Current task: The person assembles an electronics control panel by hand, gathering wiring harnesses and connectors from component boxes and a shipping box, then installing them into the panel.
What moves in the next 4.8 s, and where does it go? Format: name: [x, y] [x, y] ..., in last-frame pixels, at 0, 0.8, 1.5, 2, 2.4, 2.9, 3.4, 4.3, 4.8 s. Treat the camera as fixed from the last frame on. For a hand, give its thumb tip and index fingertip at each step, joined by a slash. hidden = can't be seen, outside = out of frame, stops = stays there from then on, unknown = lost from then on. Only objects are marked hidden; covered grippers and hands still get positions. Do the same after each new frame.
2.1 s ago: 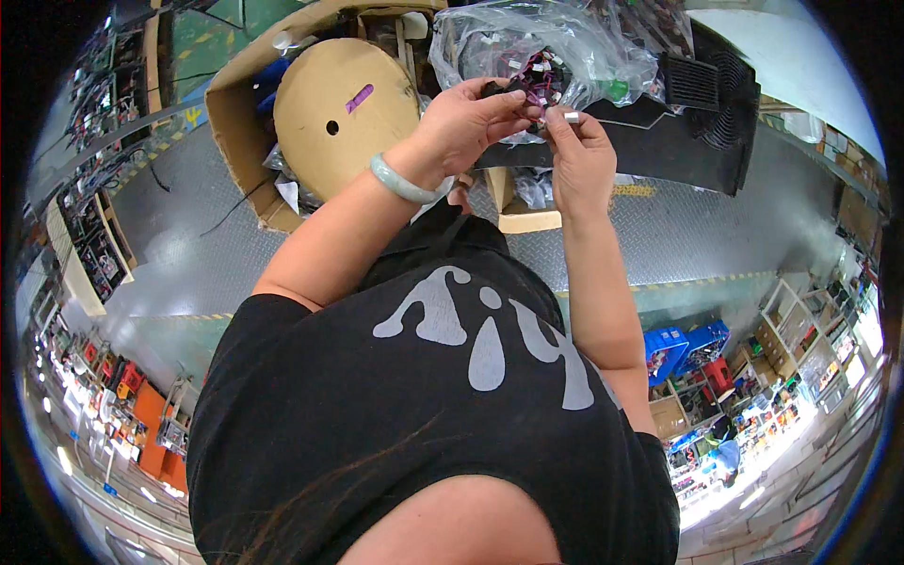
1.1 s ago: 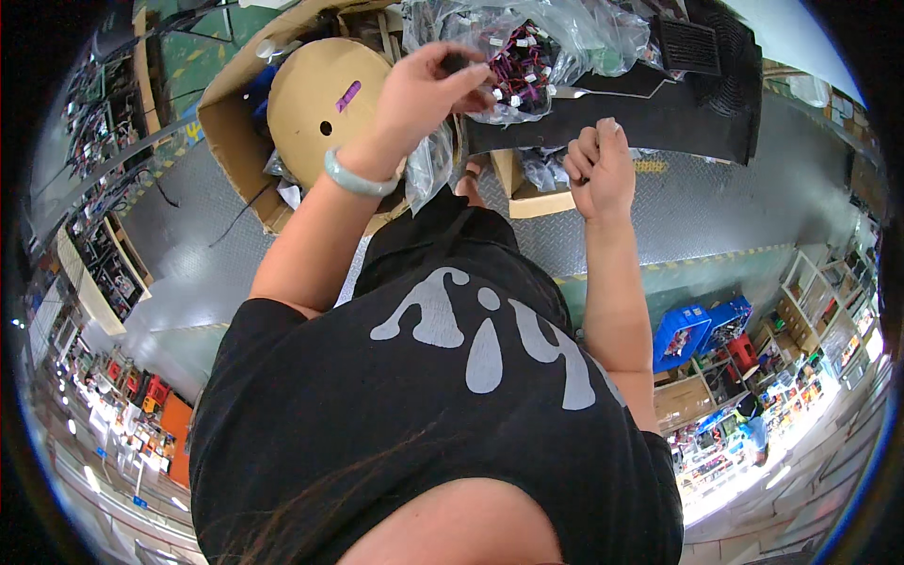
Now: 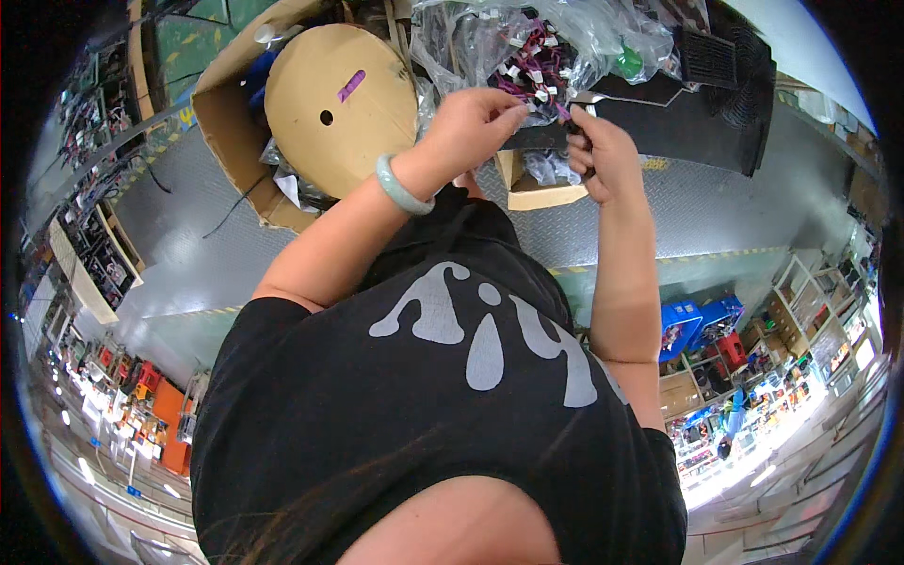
clear plastic bag of wiring harnesses: [523, 54] [523, 54] [523, 54] [523, 54] [523, 54] [523, 54] [523, 54] [513, 62] [502, 48]
bunch of purple wires with black and white connectors: [520, 105] [470, 122] [495, 106] [512, 99] [512, 101] [481, 103] [477, 103] [445, 46] [490, 41]
short purple wiring harness: [573, 130] [542, 103] [602, 97] [564, 128] [565, 135] [588, 112] [557, 122] [571, 52] [580, 2]
left hand: [525, 113]/[518, 108] [488, 120]/[492, 125] [510, 79]/[537, 91] [502, 62]/[548, 64] [500, 66]/[541, 67] [483, 106]/[490, 95] [482, 114]/[479, 110] [474, 73]/[463, 47] [505, 45]/[503, 25]
right hand: [579, 105]/[576, 123] [531, 103]/[544, 93] [606, 78]/[591, 84] [531, 126]/[535, 120] [536, 128]/[537, 124] [569, 104]/[562, 120] [547, 119]/[555, 105] [556, 73]/[540, 52] [572, 6]/outside

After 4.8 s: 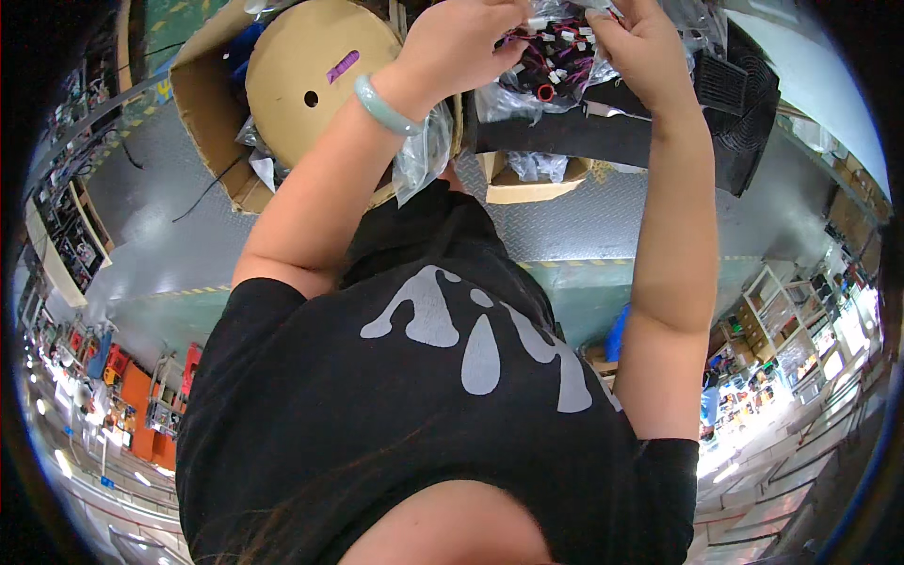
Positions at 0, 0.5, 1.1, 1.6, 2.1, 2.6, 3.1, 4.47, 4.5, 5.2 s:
clear plastic bag of wiring harnesses: [551, 56] [553, 44] [551, 45] [557, 37] [559, 44] [557, 45] [563, 48] [557, 38] [557, 38] [534, 69]
bunch of purple wires with black and white connectors: [508, 37] [514, 64] [510, 21] outside outside [514, 11] [518, 16] [502, 70] [480, 62] [453, 64]
short purple wiring harness: [610, 11] [574, 37] [566, 91] [587, 35] [604, 31] [587, 64] [589, 32] [593, 120] [601, 120] hidden
left hand: [524, 43]/[526, 22] [499, 64]/[511, 48] [521, 15]/[537, 1] [500, 11]/outside [525, 3]/outside [517, 42]/[513, 8] [523, 27]/outside [521, 13]/[539, 40] [504, 8]/[514, 35] [497, 86]/[498, 56]
right hand: [603, 14]/outside [581, 38]/[564, 9] [583, 82]/[561, 71] [591, 40]/[571, 18] [599, 38]/[581, 20] [583, 71]/[571, 42] [579, 36]/[595, 24] [580, 103]/[585, 91] [570, 108]/[579, 94] [521, 132]/[544, 120]

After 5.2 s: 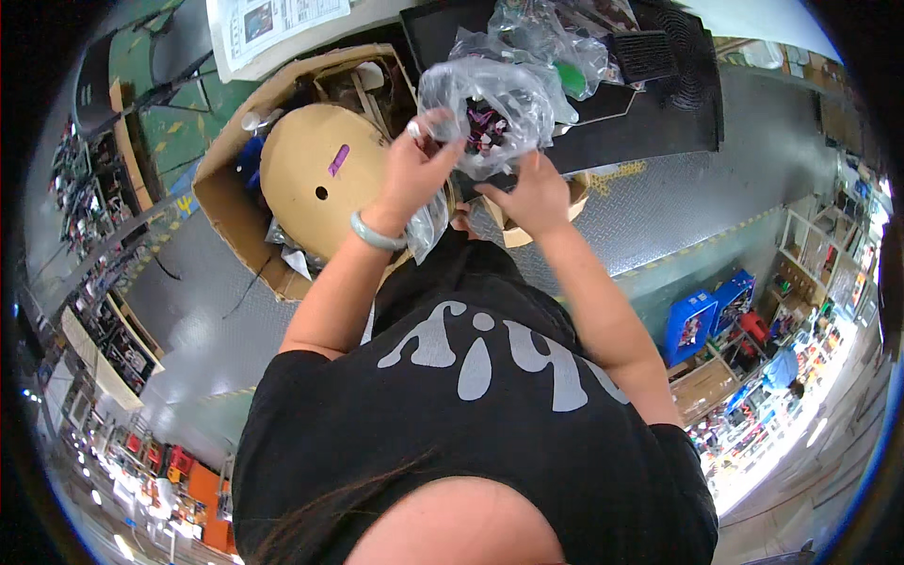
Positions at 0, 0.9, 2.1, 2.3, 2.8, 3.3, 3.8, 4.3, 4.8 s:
clear plastic bag of wiring harnesses: [486, 116] [461, 187] [544, 242] [567, 226] [543, 185] [546, 184] [552, 183] [545, 185] [545, 185]
bunch of purple wires with black and white connectors: [421, 136] hidden hidden hidden hidden hidden [522, 217] [519, 208] [516, 198]
short purple wiring harness: hidden [597, 229] [539, 204] [545, 221] hidden hidden hidden hidden hidden
black tool cabinet drawer: hidden [612, 189] [537, 170] [541, 185] [582, 196] stops
left hand: [461, 142]/[454, 117] [446, 205]/[448, 211] [535, 271]/[529, 277] [555, 253]/[551, 257] [519, 208]/[524, 184] [522, 204]/[528, 190] [520, 220]/[532, 201] [522, 197]/[535, 178] [515, 200]/[530, 184]
right hand: [498, 173]/[514, 156] [594, 221]/[596, 207] [538, 202]/[533, 205] [544, 217]/[534, 227] [554, 188]/[565, 159] [554, 189]/[565, 166] [562, 192]/[562, 183] [560, 177]/[564, 155] [555, 183]/[557, 158]

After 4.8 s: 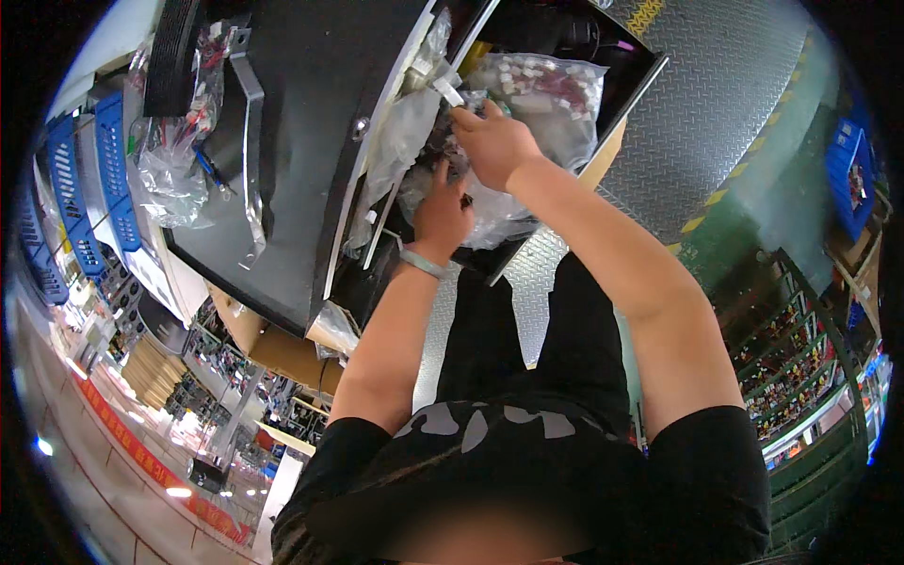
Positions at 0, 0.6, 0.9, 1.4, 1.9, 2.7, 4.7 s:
clear plastic bag of wiring harnesses: [477, 162] [480, 162] [487, 154] [456, 141] hidden hidden hidden
bunch of purple wires with black and white connectors: [466, 202] [468, 184] [471, 174] [478, 232] [450, 260] [783, 162] hidden
black tool cabinet drawer: [531, 136] [531, 136] [531, 147] [492, 121] [420, 145] [465, 93] [465, 93]
left hand: [468, 204]/[471, 169] [471, 189]/[460, 153] [473, 181]/[456, 141] [477, 233]/[457, 188] [461, 255]/[452, 235] [808, 183]/[797, 166] unknown
right hand: [484, 149]/[458, 118] [497, 163]/[468, 123] [575, 179]/[602, 167] [513, 152]/[533, 131] [434, 110]/[435, 93] [838, 145]/[789, 127] unknown

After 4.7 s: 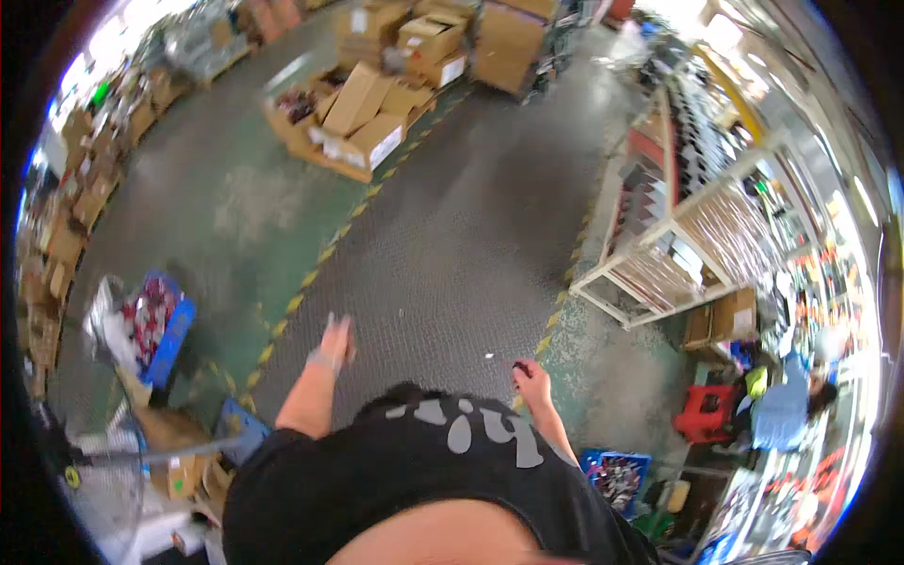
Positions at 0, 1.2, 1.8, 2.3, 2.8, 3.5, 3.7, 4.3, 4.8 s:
bunch of purple wires with black and white connectors: hidden [432, 533] outside outside outside outside outside outside outside
short purple wiring harness: [517, 366] [398, 431] outside outside hidden hidden hidden hidden hidden
left hand: [355, 321]/[353, 331] [407, 542]/[395, 525] outside outside outside outside outside outside outside
right hand: [517, 368]/[516, 361] [401, 418]/[390, 419] outside outside outside outside outside outside outside

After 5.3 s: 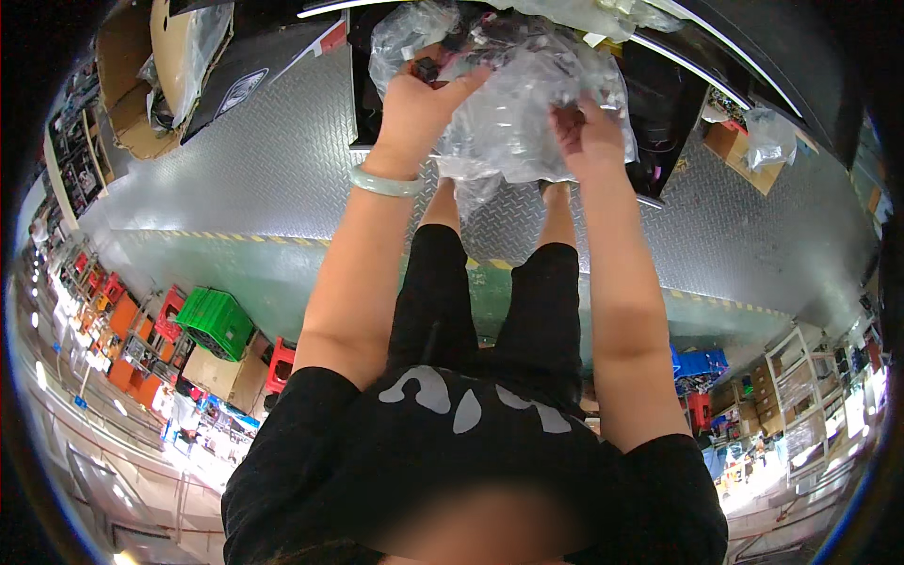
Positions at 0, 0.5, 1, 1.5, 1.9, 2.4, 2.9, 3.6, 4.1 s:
clear plastic bag of wiring harnesses: [516, 99] [516, 100] [498, 113] [505, 99] [519, 103] [533, 101] [539, 101] [532, 103] [512, 100]
bunch of purple wires with black and white connectors: [428, 68] [444, 102] [393, 106] [465, 69] [475, 73] [487, 79] [489, 62] [481, 74] [457, 83]
left hand: [483, 80]/[461, 74] [464, 105]/[455, 102] [416, 100]/[412, 111] [474, 73]/[454, 49] [456, 19]/[447, 8] [488, 98]/[478, 62] [520, 102]/[482, 73] [488, 104]/[478, 62] [481, 108]/[462, 50]
right hand: [581, 88]/[572, 91] [538, 157]/[566, 129] [518, 105]/[534, 72] [533, 97]/[523, 81] [572, 113]/[557, 79] [601, 100]/[595, 56] [580, 122]/[596, 108] [588, 102]/[575, 96] [542, 86]/[535, 72]

